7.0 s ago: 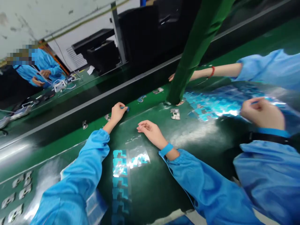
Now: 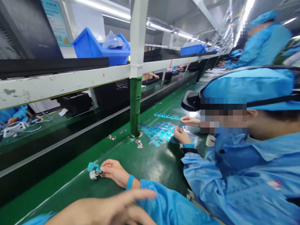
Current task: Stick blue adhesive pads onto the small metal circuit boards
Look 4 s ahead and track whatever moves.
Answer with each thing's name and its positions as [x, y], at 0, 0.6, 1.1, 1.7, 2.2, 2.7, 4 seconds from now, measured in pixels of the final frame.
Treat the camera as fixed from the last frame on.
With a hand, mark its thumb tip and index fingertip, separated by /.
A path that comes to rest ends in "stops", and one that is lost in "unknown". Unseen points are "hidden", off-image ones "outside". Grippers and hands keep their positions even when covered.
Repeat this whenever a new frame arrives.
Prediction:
small metal circuit board: [95, 175] [92, 177] [92, 179] [93, 182] [96, 184] [98, 186] [99, 187]
blue adhesive pad: [94, 167] [91, 170] [90, 176] [92, 175] [98, 172] [98, 181] [98, 185]
left hand: [96, 194]/[114, 188] [89, 175]/[87, 165] [92, 182]/[90, 175] [94, 188]/[91, 179] unknown
right hand: [99, 169]/[101, 168] [98, 170]/[100, 167] [97, 176]/[97, 167] [99, 175]/[100, 171] [103, 173]/[105, 171] [102, 177]/[105, 178] [102, 180]/[105, 182]

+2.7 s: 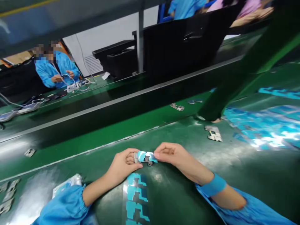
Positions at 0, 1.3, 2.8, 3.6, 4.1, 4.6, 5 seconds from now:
small metal circuit board: [143, 159] [145, 161] [145, 161] [149, 160] [149, 162] [144, 162] [145, 160]
blue adhesive pad: [146, 156] [144, 159] [145, 159] [149, 161] [149, 163] [145, 162] [145, 159]
left hand: [144, 167]/[140, 153] [146, 168]/[143, 155] [139, 156]/[142, 154] unknown
right hand: [153, 155]/[155, 156] [151, 157]/[154, 160] [152, 158]/[153, 159] [155, 165]/[154, 158] [160, 166]/[155, 158] [160, 166]/[155, 157] [152, 158]/[153, 157]

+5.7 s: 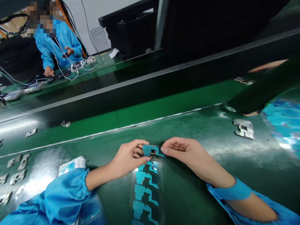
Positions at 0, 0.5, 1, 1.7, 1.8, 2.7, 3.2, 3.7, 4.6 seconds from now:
small metal circuit board: [153, 152] [152, 152] [152, 151] [152, 151] [153, 151] [156, 150] [156, 150] [159, 149] [160, 151]
blue adhesive pad: [153, 151] [152, 150] [152, 149] [152, 149] [153, 150] [156, 149] [156, 149] [159, 148] [160, 149]
left hand: [151, 161]/[149, 145] [151, 161]/[150, 145] [151, 160]/[150, 145] [151, 160]/[150, 146] [151, 160]/[150, 146] [151, 158]/[150, 146] [147, 151]/[149, 147] [147, 152]/[154, 151] [146, 151]/[154, 147]

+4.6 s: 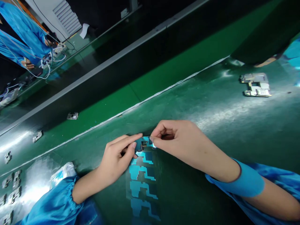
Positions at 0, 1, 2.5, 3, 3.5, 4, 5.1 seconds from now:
small metal circuit board: [144, 145] [145, 146] [158, 55] stops
blue adhesive pad: [144, 143] [145, 145] [158, 55] stops
small metal circuit board: hidden hidden hidden [94, 116] [109, 135] [127, 138] [130, 141]
blue adhesive pad: hidden hidden [136, 161] [136, 161] [129, 154] [133, 157] [135, 125]
clear backing strip of blue pads: [142, 186] [142, 186] [142, 186] [142, 186] [134, 189] [140, 188] [155, 182]
left hand: [134, 144]/[143, 138] [146, 139]/[148, 145] [85, 101]/[80, 98] [102, 119]/[93, 109] [114, 137]/[113, 130] [133, 156]/[131, 134] [131, 152]/[124, 127]
right hand: [154, 139]/[155, 144] [155, 141]/[154, 145] [156, 118]/[150, 117] [142, 173]/[137, 154] [137, 157]/[134, 144] [153, 147]/[155, 132] [148, 128]/[149, 123]

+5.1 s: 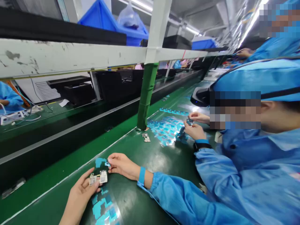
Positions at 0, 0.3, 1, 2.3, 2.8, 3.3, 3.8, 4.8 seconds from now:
small metal circuit board: [98, 178] [105, 181] [106, 186] [101, 195] [103, 190] [103, 189] [104, 190] [102, 191]
blue adhesive pad: [102, 162] [105, 165] [106, 182] [104, 173] [103, 183] [104, 189] [105, 188] [105, 185]
left hand: [99, 181]/[94, 171] [107, 188]/[101, 178] [106, 193]/[104, 179] [104, 191]/[98, 182] [108, 198]/[105, 186] [106, 199]/[104, 183] [107, 198]/[105, 184] unknown
right hand: [107, 161]/[109, 162] [110, 163]/[111, 163] [109, 176]/[113, 178] [110, 171]/[112, 171] [108, 178]/[111, 179] [108, 183]/[113, 186] [109, 183]/[113, 185] [114, 182]/[109, 178]

